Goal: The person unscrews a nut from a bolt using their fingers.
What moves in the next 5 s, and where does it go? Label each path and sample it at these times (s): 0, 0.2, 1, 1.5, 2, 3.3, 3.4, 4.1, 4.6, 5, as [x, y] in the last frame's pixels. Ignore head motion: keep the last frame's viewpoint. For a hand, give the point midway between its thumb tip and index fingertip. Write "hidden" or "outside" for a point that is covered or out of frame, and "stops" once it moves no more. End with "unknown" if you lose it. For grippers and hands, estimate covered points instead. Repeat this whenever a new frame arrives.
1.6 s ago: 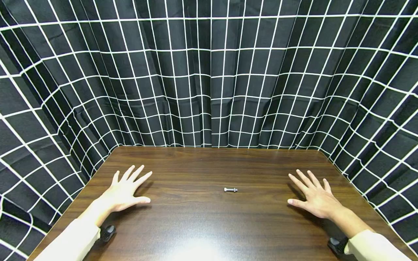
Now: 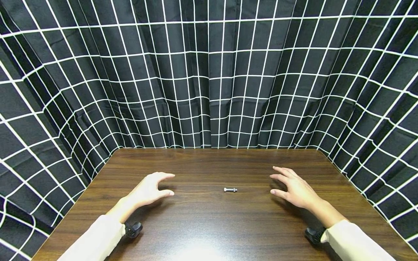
silver hex bolt: [231, 190] [231, 190] [231, 190] [231, 190] [231, 190] [232, 190] [232, 190] [230, 189] [227, 187] [226, 182]
left hand: [177, 185] [181, 186] [197, 190] [206, 191] [213, 189] [232, 190] [232, 190] [229, 191] [228, 188] [226, 183]
right hand: [275, 184] [271, 184] [258, 184] [252, 184] [246, 186] [239, 190] [239, 190] [240, 190] [238, 188] [236, 183]

